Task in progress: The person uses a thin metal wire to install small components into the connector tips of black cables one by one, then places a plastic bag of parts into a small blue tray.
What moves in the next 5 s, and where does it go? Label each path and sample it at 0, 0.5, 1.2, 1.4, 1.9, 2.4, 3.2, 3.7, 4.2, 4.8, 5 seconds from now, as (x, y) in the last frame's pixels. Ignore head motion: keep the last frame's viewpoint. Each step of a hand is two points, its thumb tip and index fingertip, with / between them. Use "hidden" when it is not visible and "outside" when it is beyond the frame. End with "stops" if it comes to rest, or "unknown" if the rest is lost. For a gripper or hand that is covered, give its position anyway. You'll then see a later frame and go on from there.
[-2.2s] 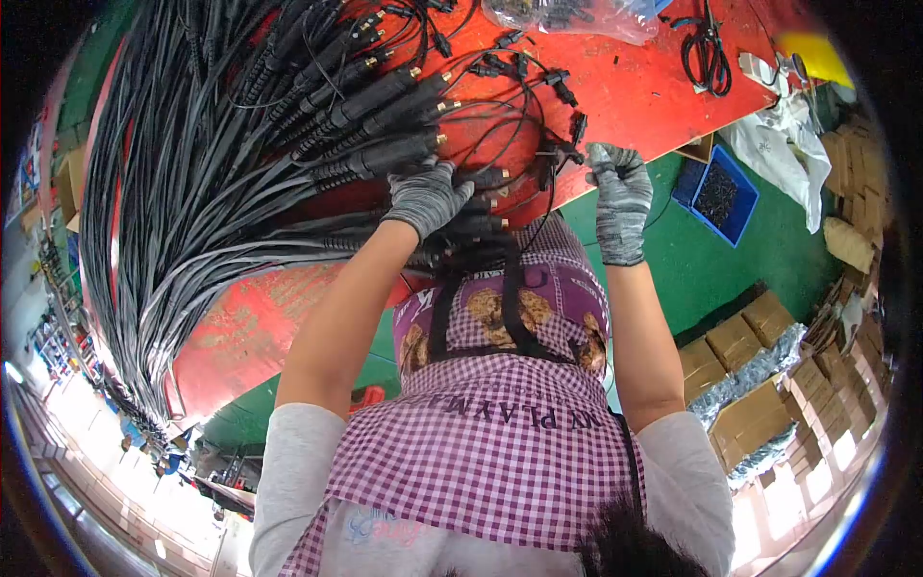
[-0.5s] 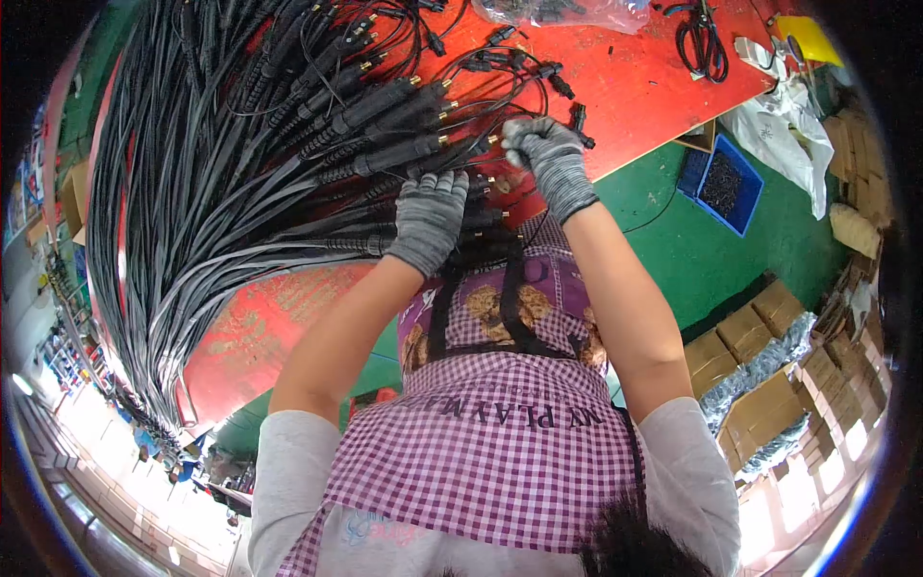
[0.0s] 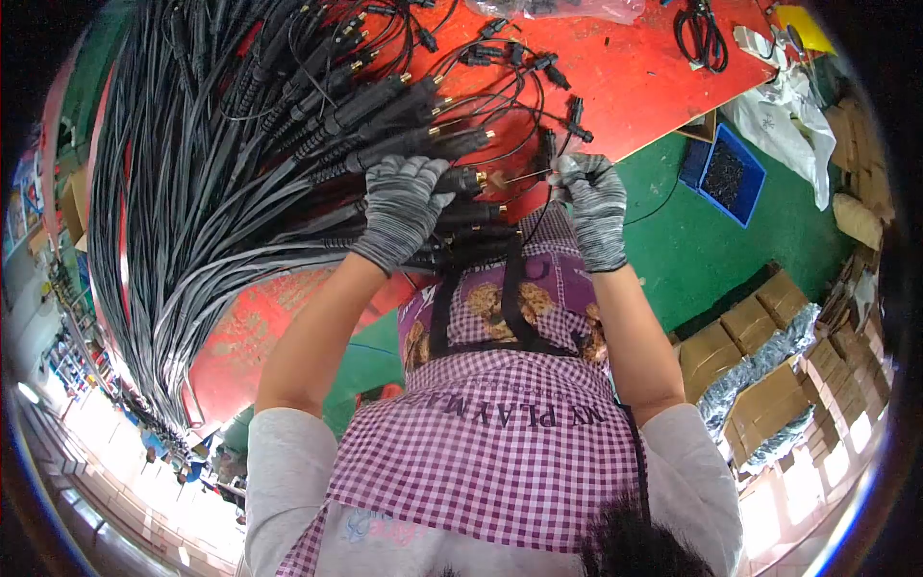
thin metal wire: (539, 173) (522, 158) (496, 153) (492, 152) (498, 158) (554, 148) (474, 161) (477, 154) (478, 144) (558, 175) (535, 186)
black cable with brass-tipped connector: (456, 180) (449, 172) (445, 165) (443, 164) (442, 163) (441, 164) (438, 168) (438, 161) (439, 156) (458, 166) (458, 166)
left hand: (445, 197)/(441, 165) (438, 190)/(434, 157) (435, 185)/(429, 148) (435, 182)/(428, 148) (431, 183)/(426, 145) (425, 187)/(425, 150) (424, 189)/(426, 150) (427, 184)/(423, 145) (424, 176)/(422, 139) (465, 199)/(464, 194) (470, 200)/(463, 189)
right hand: (565, 161)/(569, 164) (550, 146)/(552, 148) (501, 149)/(509, 150) (497, 150)/(505, 152) (516, 144)/(514, 147) (576, 142)/(575, 144) (483, 167)/(500, 169) (494, 146)/(490, 138) (488, 142)/(492, 141) (580, 160)/(577, 164) (565, 167)/(562, 173)

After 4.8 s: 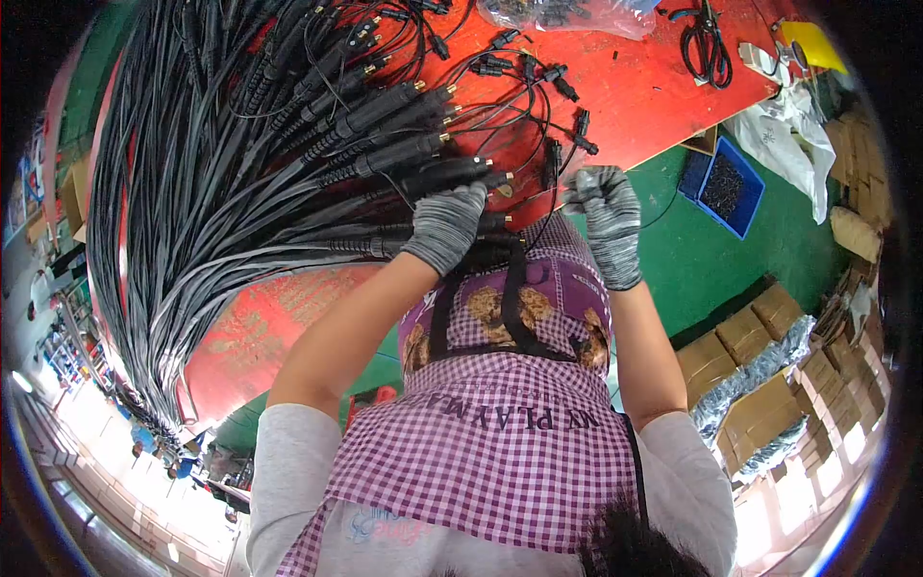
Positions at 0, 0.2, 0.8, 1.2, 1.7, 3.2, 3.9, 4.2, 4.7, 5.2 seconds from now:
thin metal wire: (562, 186) (540, 196) (521, 199) (500, 198) hidden (538, 185) (529, 156) (576, 175) (506, 207) (499, 221)
black cable with brass-tipped connector: (485, 221) (476, 211) (466, 217) (451, 214) (416, 181) (468, 204) (457, 180) (443, 184) stops
left hand: (470, 206)/(469, 201) (474, 207)/(468, 196) (457, 230)/(454, 200) (455, 226)/(450, 195) (435, 190)/(426, 160) (467, 207)/(459, 179) (452, 187)/(441, 173) (450, 236)/(446, 203) (442, 229)/(439, 201) (441, 221)/(437, 192)
right hand: (585, 172)/(581, 176) (569, 178)/(567, 184) (546, 190)/(543, 193) (521, 190)/(521, 190) (463, 163)/(471, 158) (568, 184)/(566, 184) (549, 162)/(554, 163) (602, 176)/(599, 177) (522, 204)/(526, 208) (490, 200)/(489, 205)

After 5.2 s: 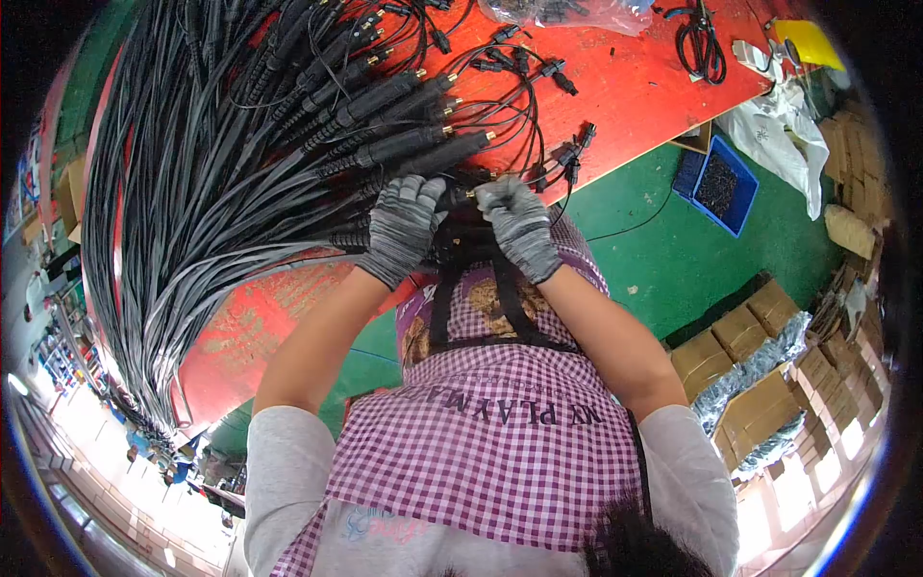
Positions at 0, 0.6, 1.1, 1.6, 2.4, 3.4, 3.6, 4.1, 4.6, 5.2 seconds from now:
thin metal wire: (501, 211) (492, 227) (488, 219) (485, 216) (485, 170) (562, 222) (551, 222) (535, 216) (558, 225) (580, 234)
black cable with brass-tipped connector: hidden (431, 232) (432, 228) (430, 226) (403, 179) hidden hidden hidden hidden hidden
left hand: (442, 211)/(439, 183) (426, 250)/(419, 214) (428, 248)/(419, 211) (426, 244)/(417, 207) (406, 196)/(393, 161) (486, 232)/(477, 202) (480, 234)/(469, 203) (480, 236)/(468, 204) (474, 233)/(469, 201) (496, 237)/(498, 219)
right hand: (491, 191)/(491, 196) (507, 222)/(516, 229) (508, 213)/(508, 215) (502, 208)/(502, 210) (503, 171)/(509, 167) (576, 223)/(576, 225) (567, 222)/(566, 223) (552, 213)/(554, 220) (504, 216)/(508, 212) (582, 233)/(584, 237)

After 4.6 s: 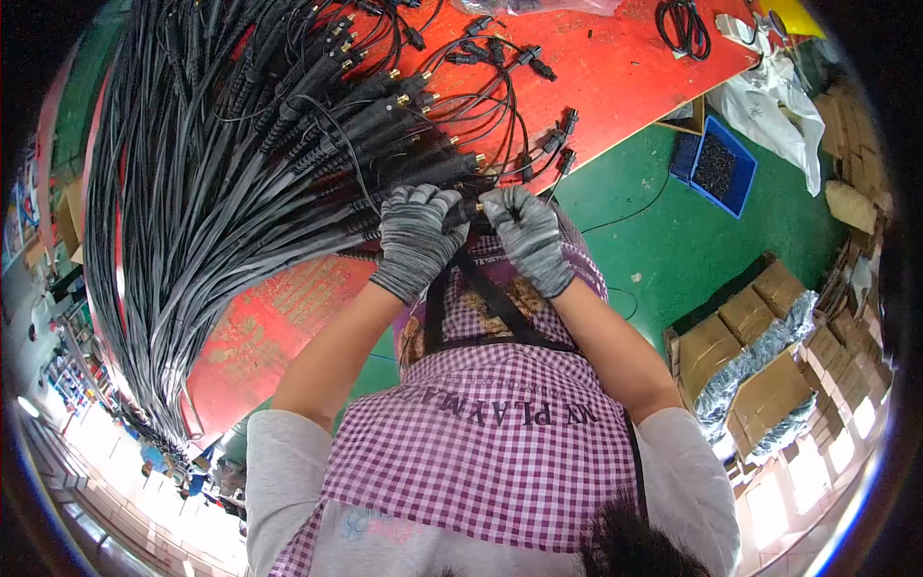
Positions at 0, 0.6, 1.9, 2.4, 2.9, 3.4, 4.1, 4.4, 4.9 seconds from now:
thin metal wire: (545, 213) (570, 222) (545, 224) (533, 215) (533, 211) (533, 209) (535, 208) (429, 184) (282, 157)
black cable with brass-tipped connector: (490, 225) (487, 224) (486, 229) (486, 228) (483, 219) (474, 213) (444, 214) (391, 209) (279, 205)
left hand: (460, 228)/(452, 195) (485, 230)/(487, 212) (483, 229)/(484, 212) (481, 232)/(481, 211) (473, 225)/(479, 201) (465, 230)/(473, 198) (440, 238)/(449, 198) (401, 234)/(407, 185) (287, 230)/(323, 173)
right hand: (488, 208)/(492, 204) (572, 220)/(574, 224) (560, 222)/(563, 230) (543, 213)/(542, 217) (544, 212)/(546, 213) (547, 207)/(544, 211) (524, 210)/(527, 204) (458, 164)/(446, 165) (302, 137)/(304, 136)

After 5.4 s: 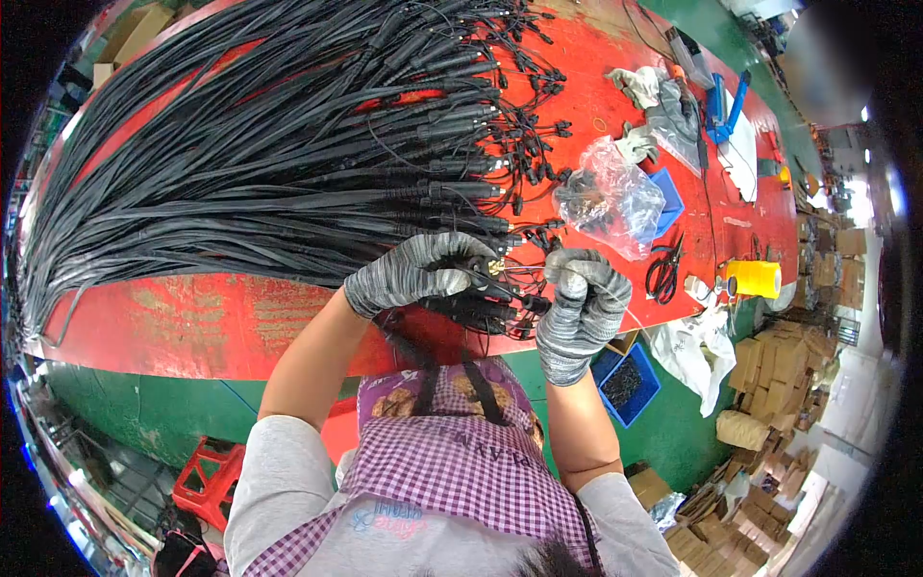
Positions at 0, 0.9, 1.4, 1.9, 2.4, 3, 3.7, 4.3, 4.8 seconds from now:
thin metal wire: (545, 270) (525, 239) (526, 286) (526, 337) (458, 312) (543, 375) (594, 413) (628, 426) (664, 342)
black cable with brass-tipped connector: (477, 267) (488, 259) (495, 316) (495, 316) hidden hidden hidden hidden hidden
black cable with brass-tipped connector: hidden hidden (414, 356) (415, 308) (420, 308) (421, 314) (441, 326) hidden hidden
left hand: (474, 284)/(491, 263) (477, 269)/(487, 231) (408, 359)/(416, 342) (403, 322)/(416, 296) (409, 323)/(414, 296) (411, 324)/(417, 296) (428, 299)/(442, 302) (586, 344)/(600, 322) (630, 224)/(644, 204)
right hand: (568, 272)/(572, 269) (526, 255)/(528, 255) (597, 284)/(596, 287) (547, 341)/(545, 332) (480, 312)/(479, 303) (464, 318)/(465, 314) (606, 411)/(605, 414) (617, 430)/(613, 431) (653, 352)/(649, 356)

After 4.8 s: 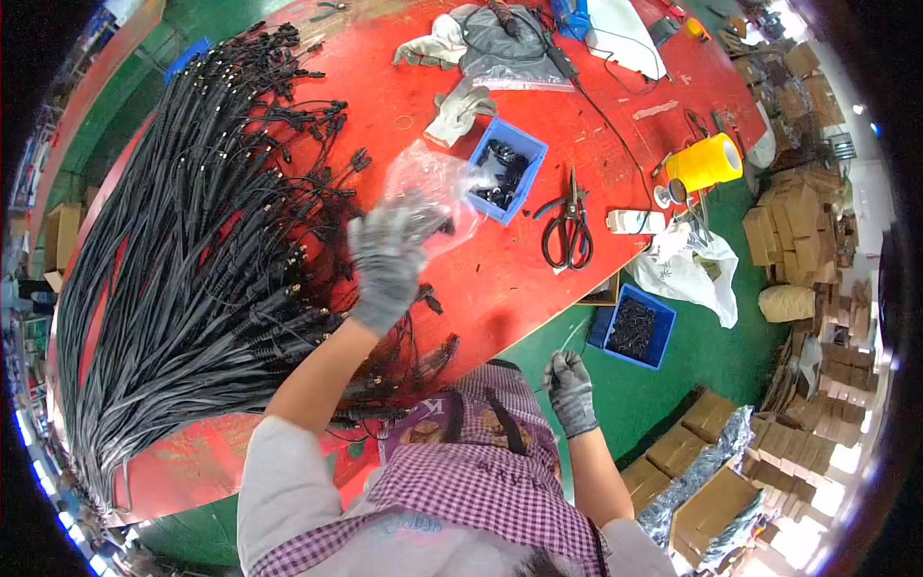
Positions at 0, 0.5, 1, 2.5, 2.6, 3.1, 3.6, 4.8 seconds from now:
thin metal wire: (571, 335) (503, 224) hidden hidden hidden hidden hidden hidden
clear plastic bag of parts: (430, 199) (430, 208) (438, 228) (522, 146) (521, 154) (522, 164) (521, 149) (487, 167)
small blue tray: (503, 169) (503, 169) (503, 169) (503, 169) (503, 169) (503, 169) (517, 153) (490, 175)
left hand: (419, 247)/(417, 217) (398, 237)/(392, 219) (458, 172)/(416, 161) (538, 182)/(531, 162) (542, 185)/(534, 164) (550, 194)/(529, 173) (543, 190)/(532, 172) (480, 201)/(470, 196)
right hand: (557, 355)/(555, 361) (505, 263)/(511, 208) (454, 221)/(436, 208) (547, 128)/(537, 127) (527, 143)/(517, 146) (519, 148)/(509, 141) (516, 161)/(505, 151) (578, 130)/(578, 127)

